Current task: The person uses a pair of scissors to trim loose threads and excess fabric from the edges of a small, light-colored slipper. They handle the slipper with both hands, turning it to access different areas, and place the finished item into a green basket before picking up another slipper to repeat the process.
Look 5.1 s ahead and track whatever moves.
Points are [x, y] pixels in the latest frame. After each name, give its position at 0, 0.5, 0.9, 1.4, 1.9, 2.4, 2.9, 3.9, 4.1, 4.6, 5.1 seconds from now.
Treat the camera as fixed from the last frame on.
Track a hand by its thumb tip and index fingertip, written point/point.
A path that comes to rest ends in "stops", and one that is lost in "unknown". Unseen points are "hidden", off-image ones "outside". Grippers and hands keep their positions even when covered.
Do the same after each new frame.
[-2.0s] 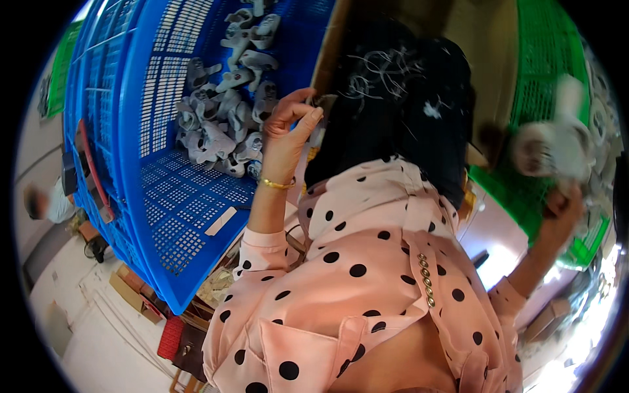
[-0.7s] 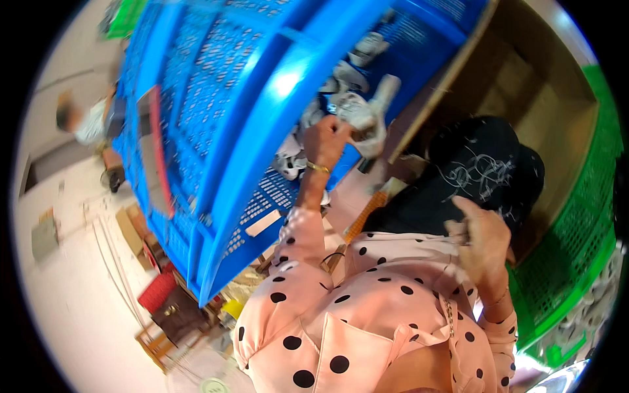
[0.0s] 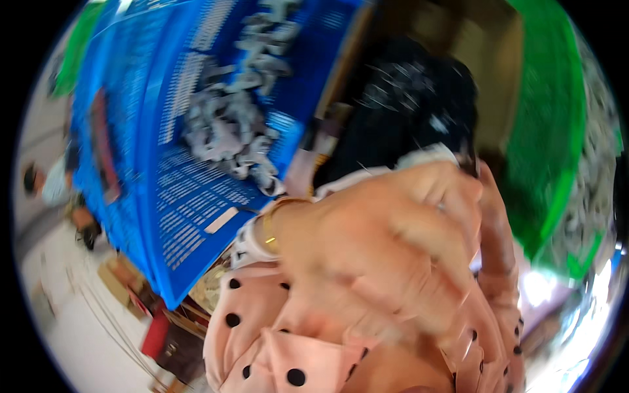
small light-colored slipper: [430, 157] [447, 191] [441, 197] [445, 188] [445, 191] [447, 195] [447, 193] [447, 191] [444, 188] [439, 188] [432, 187]
small metal scissors: [468, 159] [473, 184] [466, 187] [467, 179] [456, 178] [453, 177] [461, 179] [473, 171] [469, 168] [465, 169] [462, 170]
left hand: [420, 326]/[444, 311] [438, 201]/[450, 181] [437, 192]/[446, 177] [447, 164]/[446, 162] [448, 162]/[446, 161] [450, 164]/[448, 163] [447, 157]/[446, 158] [437, 180]/[441, 154] [432, 184]/[438, 170] [432, 171]/[427, 168] [425, 172]/[427, 164]
right hand: [453, 168]/[442, 167] [460, 181]/[459, 202] [454, 184]/[440, 191] [461, 184]/[464, 186] [451, 186]/[465, 185] [450, 188]/[467, 187] [457, 185]/[467, 187] [454, 180]/[456, 160] [450, 174]/[455, 163] [447, 172]/[453, 166] [447, 171]/[453, 168]

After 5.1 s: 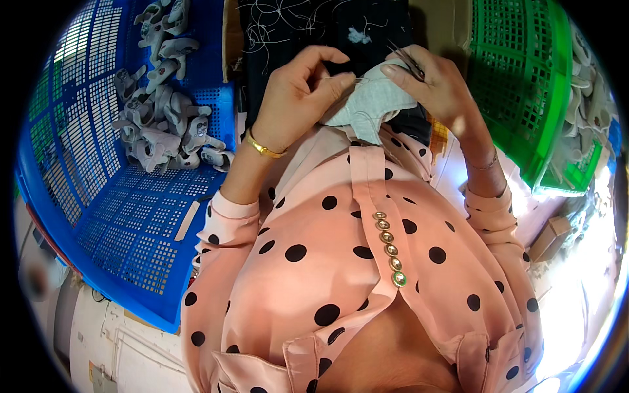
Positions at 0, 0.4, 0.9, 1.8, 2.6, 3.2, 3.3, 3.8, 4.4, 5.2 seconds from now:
small light-colored slipper: [370, 101] [370, 101] [364, 108] [369, 107] [367, 109] [379, 98] [382, 99] [395, 104] [370, 103] [362, 100]
small metal scissors: [409, 63] [408, 65] [401, 71] [394, 80] [379, 71] [427, 128] [414, 151] [474, 45] [403, 42] [375, 78]
left hand: [348, 84]/[349, 71] [346, 78]/[347, 74] [346, 73]/[342, 83] [356, 69]/[350, 89] [343, 66]/[340, 83] [350, 139]/[381, 125] [356, 135]/[382, 124] [376, 92]/[370, 77] [355, 74]/[352, 69] [341, 62]/[346, 66]
right hand: [383, 72]/[397, 64] [384, 76]/[399, 68] [378, 81]/[399, 75] [389, 93]/[421, 79] [381, 83]/[405, 67] [401, 142]/[415, 122] [394, 164]/[405, 144] [430, 45]/[421, 58] [382, 44]/[377, 57] [369, 88]/[404, 86]

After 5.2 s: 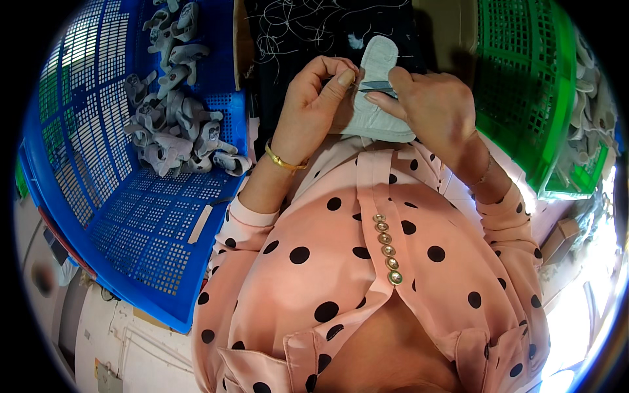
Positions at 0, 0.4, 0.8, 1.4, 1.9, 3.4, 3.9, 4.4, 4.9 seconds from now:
small light-colored slipper: [371, 110] [366, 112] [371, 112] [371, 118] [371, 119] [374, 121] [375, 125] stops
small metal scissors: [383, 87] [392, 75] [403, 61] [411, 72] [399, 82] [422, 79] [412, 80] [414, 75] [418, 83]
left hand: [350, 74]/[355, 77] [333, 73]/[342, 76] [350, 89]/[346, 58] [371, 79]/[363, 75] [375, 78]/[361, 77] [379, 73]/[381, 72] [385, 75]/[377, 73] [360, 71]/[361, 72] [373, 90]/[374, 97]
right hand: [377, 97]/[411, 95] [375, 80]/[402, 81] [383, 67]/[378, 79] [399, 85]/[422, 82] [394, 96]/[431, 95] [409, 90]/[449, 90] [408, 89]/[448, 89] [391, 81]/[396, 93] [409, 94]/[443, 86]

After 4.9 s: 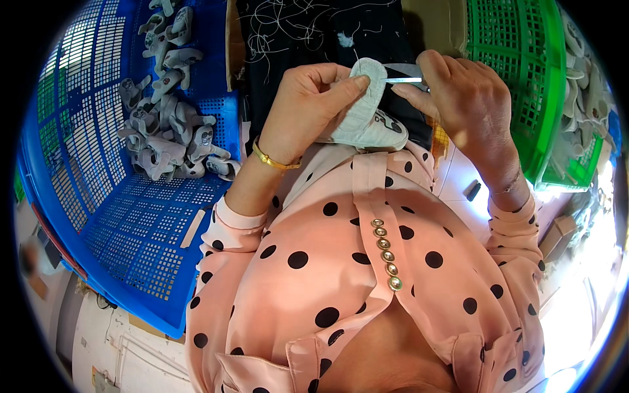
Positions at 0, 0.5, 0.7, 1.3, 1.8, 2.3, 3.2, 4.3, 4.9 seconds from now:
small light-colored slipper: [364, 122] [363, 122] [362, 122] [362, 121] [363, 122] [362, 118] [358, 119] [387, 111] [359, 119]
small metal scissors: [409, 76] [405, 78] [401, 79] [403, 85] [398, 88] [397, 63] [396, 52] [449, 46] [400, 72]
left hand: [364, 84]/[366, 91] [369, 83]/[368, 97] [367, 83]/[366, 97] [365, 82]/[367, 91] [365, 82]/[368, 93] [354, 79]/[360, 70] [332, 65]/[319, 70] [383, 104]/[363, 67] [356, 75]/[356, 88]
right hand: [401, 88]/[435, 78] [405, 89]/[433, 75] [403, 90]/[430, 76] [406, 97]/[437, 86] [399, 100]/[436, 98] [379, 69]/[385, 78] [378, 63]/[386, 82] [413, 56]/[388, 47] [387, 85]/[423, 75]

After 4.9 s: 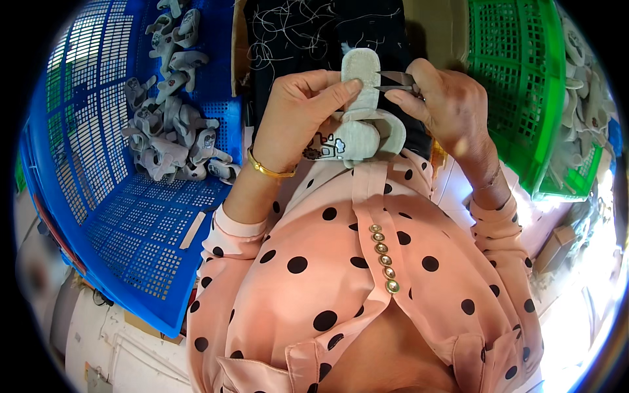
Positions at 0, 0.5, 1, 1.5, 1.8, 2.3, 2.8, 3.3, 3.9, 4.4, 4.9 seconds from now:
small light-colored slipper: [359, 128] [355, 125] [357, 128] [358, 127] [357, 127] [348, 121] [355, 125] stops
small metal scissors: [400, 83] [389, 83] [385, 91] [388, 88] [390, 72] [384, 85] [379, 69] [358, 90] [356, 90] [368, 83] [380, 77]
left hand: [357, 85]/[357, 97] [349, 87]/[353, 96] [349, 93]/[355, 98] [352, 92]/[355, 101] [350, 94]/[354, 105] [335, 69]/[342, 73] [337, 108]/[334, 98] [337, 102]/[340, 99] [339, 105]/[341, 102] [340, 108]/[339, 102] [328, 94]/[327, 92]
right hand: [386, 95]/[422, 86] [379, 94]/[417, 90] [380, 97]/[399, 99] [379, 98]/[418, 98] [391, 83]/[407, 90] [360, 89]/[371, 85] [355, 83]/[367, 84] [355, 99]/[386, 89] [354, 95]/[384, 88] [356, 94]/[384, 88] [360, 90]/[370, 97]

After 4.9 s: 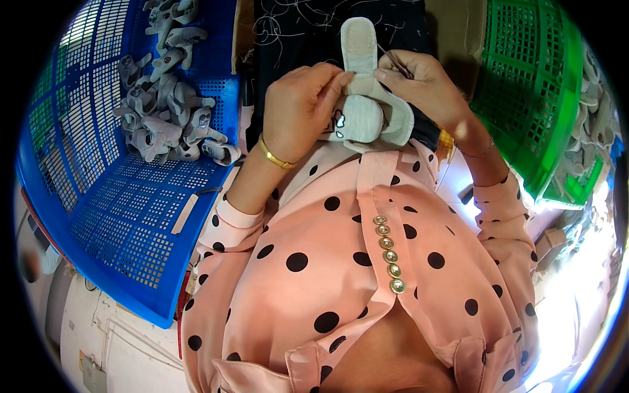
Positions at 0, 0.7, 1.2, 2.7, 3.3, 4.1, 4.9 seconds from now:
small light-colored slipper: [364, 112] [343, 120] [342, 120] [345, 121] [347, 122] [355, 104] [369, 94]
small metal scissors: [397, 64] [392, 94] [387, 88] [380, 88] [381, 85] [423, 81] [413, 71]
left hand: [341, 77]/[339, 74] [349, 79]/[343, 94] [350, 78]/[343, 93] [346, 76]/[347, 91] [346, 79]/[346, 92] [335, 55]/[338, 74] [360, 124]/[357, 113]
right hand: [375, 76]/[384, 84] [377, 105]/[411, 93] [373, 99]/[411, 93] [375, 99]/[411, 94] [376, 96]/[409, 92] [404, 87]/[416, 61] [408, 85]/[418, 71]

